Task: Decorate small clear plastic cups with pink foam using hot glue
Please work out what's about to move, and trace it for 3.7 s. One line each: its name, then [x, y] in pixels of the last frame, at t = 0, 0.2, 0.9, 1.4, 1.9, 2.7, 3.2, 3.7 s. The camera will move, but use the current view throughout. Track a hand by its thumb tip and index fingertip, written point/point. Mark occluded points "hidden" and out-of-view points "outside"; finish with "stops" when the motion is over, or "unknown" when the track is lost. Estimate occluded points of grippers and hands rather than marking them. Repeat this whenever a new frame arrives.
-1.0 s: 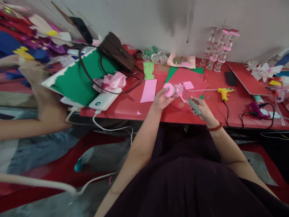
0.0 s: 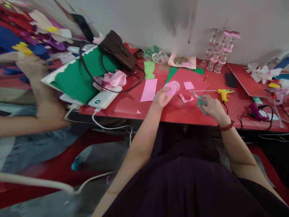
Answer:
green-handled scissors: [202, 101] [204, 102] [206, 105] stops
clear cup hourglass with pink foam ends: [172, 89] [170, 87] [170, 86] [176, 89] [181, 89] [180, 86] [180, 83] [207, 72]
left hand: [169, 87]/[170, 83] [166, 84]/[168, 81] [168, 87]/[168, 80] [183, 95]/[177, 85] [183, 97]/[182, 87] [180, 95]/[177, 86] [182, 91]/[178, 84] [173, 82]/[174, 77]
right hand: [199, 105]/[202, 100] [205, 105]/[206, 102] [185, 102]/[184, 102] [177, 97]/[180, 90] [176, 95]/[179, 91] [176, 92]/[178, 86] [175, 88]/[177, 82] [202, 75]/[204, 73]

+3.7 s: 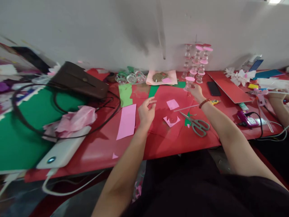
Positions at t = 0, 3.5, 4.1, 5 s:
clear cup hourglass with pink foam ends: [190, 84] [184, 80] [181, 79] [183, 74]
left hand: [155, 104]/[155, 98] [156, 109]/[160, 106] [159, 110]/[162, 108] [156, 109]/[159, 107]
right hand: [185, 88]/[187, 85] [186, 58]/[186, 55] [178, 77]/[176, 74] [187, 48]/[186, 44]

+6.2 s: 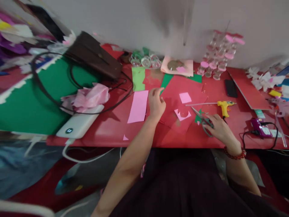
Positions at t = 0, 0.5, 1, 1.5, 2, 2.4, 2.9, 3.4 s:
green-handled scissors: [203, 120] [204, 121] [209, 114] [206, 105] stops
red foam sheet: [179, 101] [179, 101] [179, 101] [178, 101] [176, 98] [173, 94] stops
pink foam scrap with round cutout: [182, 115] [182, 115] [182, 115] [177, 114] [175, 109] [164, 103] [161, 99] [161, 98]
small pink foam square: [185, 98] [185, 98] [185, 98] [185, 97] [184, 94] [179, 92] stops
left hand: [159, 100]/[163, 89] [174, 106]/[177, 107] [172, 105]/[175, 107] [191, 130]/[195, 123] [179, 132]/[186, 120] [158, 117]/[162, 102] [155, 111]/[156, 112] [152, 108]/[153, 108]
right hand: [205, 124]/[203, 116] [208, 127]/[207, 120] [209, 119]/[209, 113] [206, 110]/[208, 104] stops

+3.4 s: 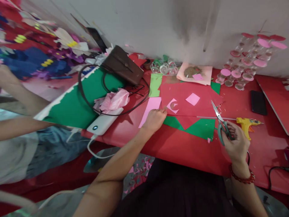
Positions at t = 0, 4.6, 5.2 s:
green-handled scissors: [221, 121] [205, 133] [209, 136]
clear plastic cup hourglass: hidden [158, 78] [184, 100]
red foam sheet: [187, 101] [189, 110] [189, 110]
pink foam scrap with round cutout: [173, 106] [170, 114] [170, 114]
small pink foam square: [193, 99] [194, 111] [194, 111]
left hand: [163, 115]/[164, 115] [159, 82]/[159, 77] [180, 100]/[179, 96]
right hand: [221, 129]/[225, 123] [207, 135]/[206, 129] [215, 137]/[209, 129]

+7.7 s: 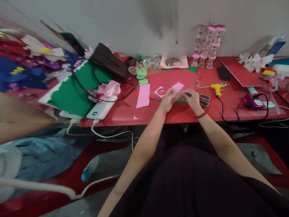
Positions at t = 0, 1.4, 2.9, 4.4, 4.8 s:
green-handled scissors: [201, 100] hidden [184, 97] [183, 97] [192, 93]
clear plastic cup hourglass: [178, 95] [170, 89] [171, 89] [168, 91] [169, 92]
left hand: [178, 90]/[176, 92] [173, 89]/[169, 81] [173, 91]/[172, 87] [169, 89]/[171, 89] [167, 87]/[171, 89]

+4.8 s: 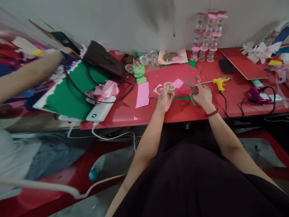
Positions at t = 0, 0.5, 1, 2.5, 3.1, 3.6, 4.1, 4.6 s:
green-handled scissors: [193, 89] [201, 92] stops
clear plastic cup hourglass: [168, 89] [176, 92] [177, 92] [180, 95] [174, 91] [175, 89] [176, 91] [177, 91]
yellow hot glue gun: [219, 83] [219, 83] [219, 83] [226, 71] [266, 29] [199, 77] [192, 90] [192, 90]
left hand: [167, 84]/[171, 86] [173, 84]/[175, 88] [175, 86]/[175, 89] [184, 99]/[183, 89] [180, 93]/[175, 86] [175, 87]/[174, 84] [175, 88]/[175, 88] [175, 88]/[176, 86]
right hand: [192, 93]/[194, 86] [180, 91]/[179, 91] [182, 92]/[181, 92] [222, 80]/[231, 71] [251, 44]/[266, 35] [195, 84]/[197, 89] [191, 94]/[189, 101] [188, 93]/[189, 102]

